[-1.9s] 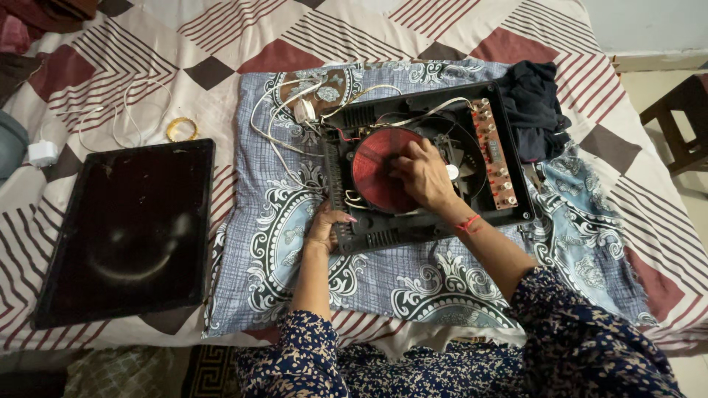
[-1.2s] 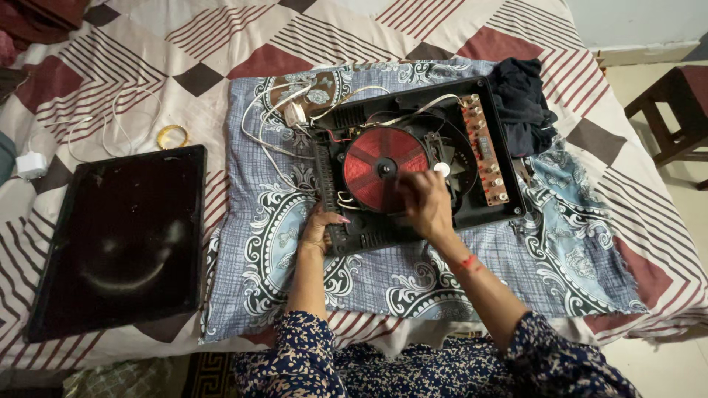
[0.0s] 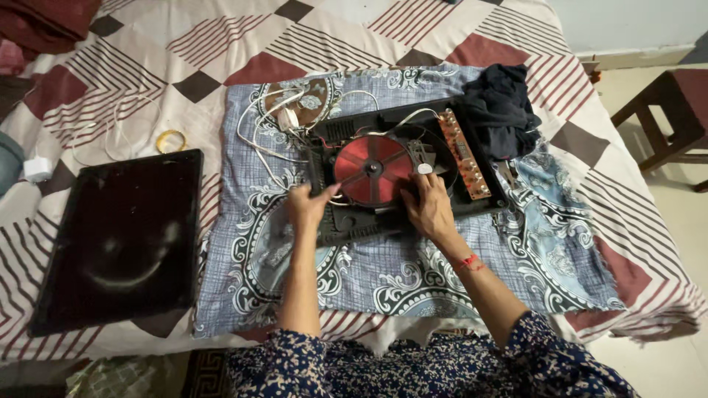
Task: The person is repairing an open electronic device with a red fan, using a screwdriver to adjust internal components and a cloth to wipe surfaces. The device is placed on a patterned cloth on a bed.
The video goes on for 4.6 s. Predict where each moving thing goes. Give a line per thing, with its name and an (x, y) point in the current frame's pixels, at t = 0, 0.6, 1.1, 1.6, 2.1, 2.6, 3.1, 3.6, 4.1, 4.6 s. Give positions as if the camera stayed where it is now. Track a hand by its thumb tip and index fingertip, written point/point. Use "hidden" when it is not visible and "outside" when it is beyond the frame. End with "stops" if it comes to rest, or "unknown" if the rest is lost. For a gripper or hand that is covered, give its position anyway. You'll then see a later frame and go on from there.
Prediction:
left hand: (337, 188)/(317, 199) (408, 222)/(363, 168) (388, 217)/(369, 165) (386, 214)/(367, 168) (388, 214)/(367, 167) (385, 212)/(369, 173) (383, 214)/(377, 176) (381, 213)/(377, 175) (385, 206)/(374, 171) (405, 239)/(395, 211)
right hand: (405, 192)/(412, 174) (397, 191)/(385, 164) (392, 197)/(381, 168) (393, 195)/(380, 167) (391, 196)/(378, 168) (399, 191)/(395, 169) (397, 192)/(394, 168) (400, 189)/(393, 171) (432, 183)/(431, 171) (506, 192)/(504, 189)

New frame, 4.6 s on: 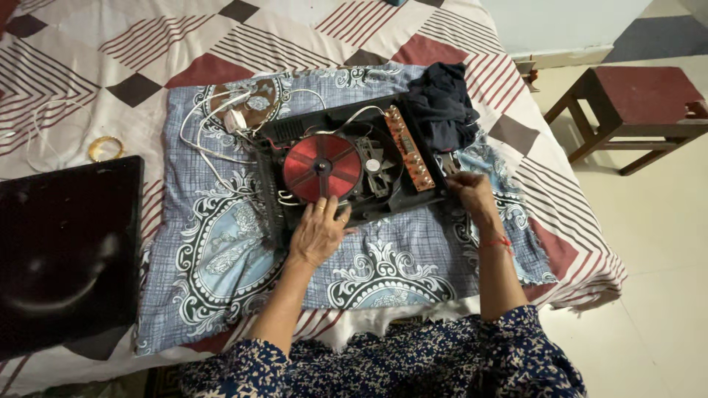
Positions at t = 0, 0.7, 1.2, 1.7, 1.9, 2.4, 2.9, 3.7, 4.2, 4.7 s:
open black induction cooktop with red coil: (354, 169) (356, 150) (357, 164) (347, 169) stops
pale toothbrush: hidden hidden (474, 135) (376, 180) (373, 177) (360, 169) (358, 164) (356, 173) (336, 163) (329, 161)
left hand: (357, 233)/(346, 206) (354, 183)/(338, 179) (348, 217)/(344, 218) (354, 237)/(345, 203) (351, 239)/(342, 205) (347, 236)/(338, 210) (349, 237)/(338, 213) stops
right hand: (450, 183)/(449, 180) (457, 177)/(456, 169) (484, 172)/(481, 171) (392, 197)/(393, 189) (384, 195)/(383, 190) (370, 184)/(367, 177) (365, 182)/(365, 181) (364, 193)/(365, 196) (347, 180)/(342, 172) (341, 176)/(335, 170)

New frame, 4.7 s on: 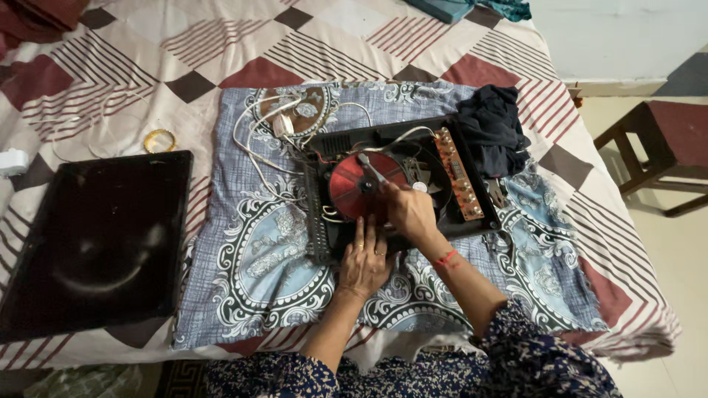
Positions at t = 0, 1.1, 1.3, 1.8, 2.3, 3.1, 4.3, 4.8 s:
pale toothbrush: (379, 177) (382, 175) (363, 194) (354, 207) (362, 222) (419, 221) (443, 238) (438, 225)
right hand: (390, 193)/(384, 186) (379, 195)/(381, 190) (372, 217)/(371, 200) (365, 231)/(366, 222) (378, 241)/(372, 230) (431, 239)/(431, 243) (459, 261)/(455, 253) (446, 253)/(445, 239)

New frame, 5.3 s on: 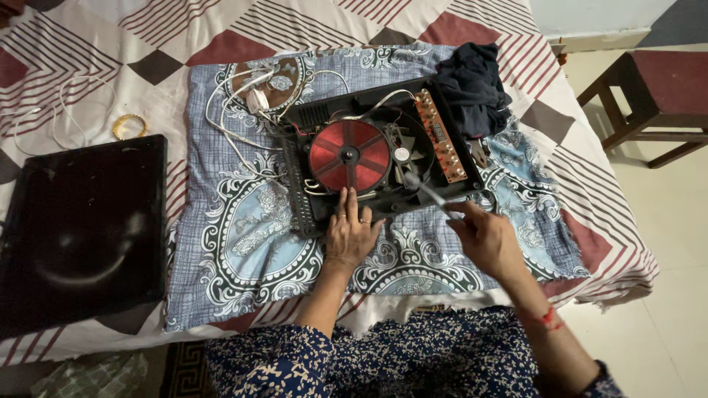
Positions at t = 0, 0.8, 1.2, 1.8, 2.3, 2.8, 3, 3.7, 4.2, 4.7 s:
pale toothbrush: (434, 196) (429, 183) (438, 189) (463, 153) (428, 176) (433, 156) (430, 155) (437, 160) (423, 166) (425, 163)
left hand: (382, 220)/(364, 212) (383, 221)/(365, 201) (382, 221)/(365, 201) (382, 221)/(365, 207) (382, 223)/(369, 194) (385, 221)/(376, 192) stops
right hand: (454, 222)/(450, 210) (443, 178)/(447, 180) (469, 187)/(449, 188) (489, 164)/(488, 158) (447, 192)/(437, 189) (445, 169)/(443, 165) (440, 167)/(440, 160) (448, 171)/(447, 171) (437, 188)/(435, 181) (435, 180)/(429, 172)

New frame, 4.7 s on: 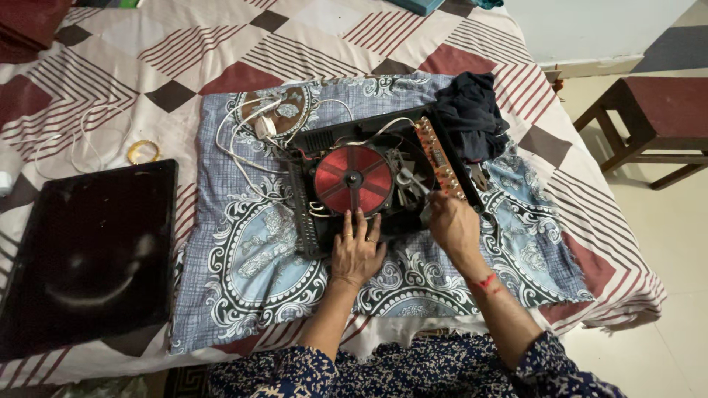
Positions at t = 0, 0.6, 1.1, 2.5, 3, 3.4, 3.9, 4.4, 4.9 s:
pale toothbrush: (424, 188) (388, 175) (399, 179) (459, 174) stops
right hand: (434, 205)/(428, 196) (400, 194)/(393, 184) (413, 191)/(407, 188) (470, 199)/(466, 194) (469, 196)/(466, 192) (466, 185)/(459, 176) (458, 191)/(463, 181) (461, 199)/(460, 182) (465, 185)/(463, 186)

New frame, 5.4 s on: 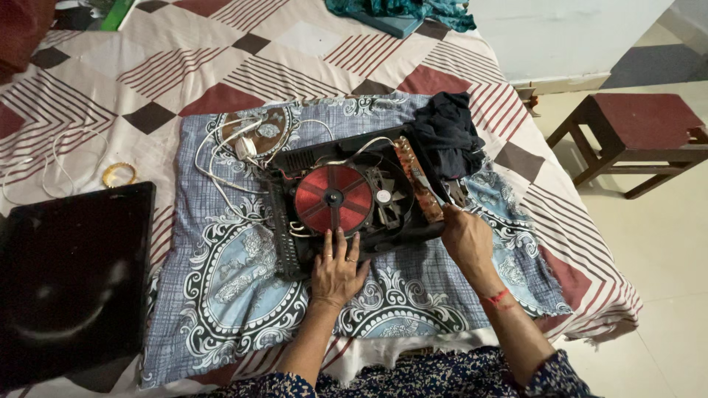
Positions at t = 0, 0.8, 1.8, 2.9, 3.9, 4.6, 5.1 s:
pale toothbrush: (436, 196) (429, 182) (434, 178) (441, 189) (423, 153) (430, 150) (420, 153)
right hand: (446, 214)/(443, 212) (429, 206)/(435, 197) (444, 193)/(444, 184) (455, 206)/(449, 202) (438, 165)/(432, 159) (438, 162)/(434, 157) (431, 170)/(429, 162)

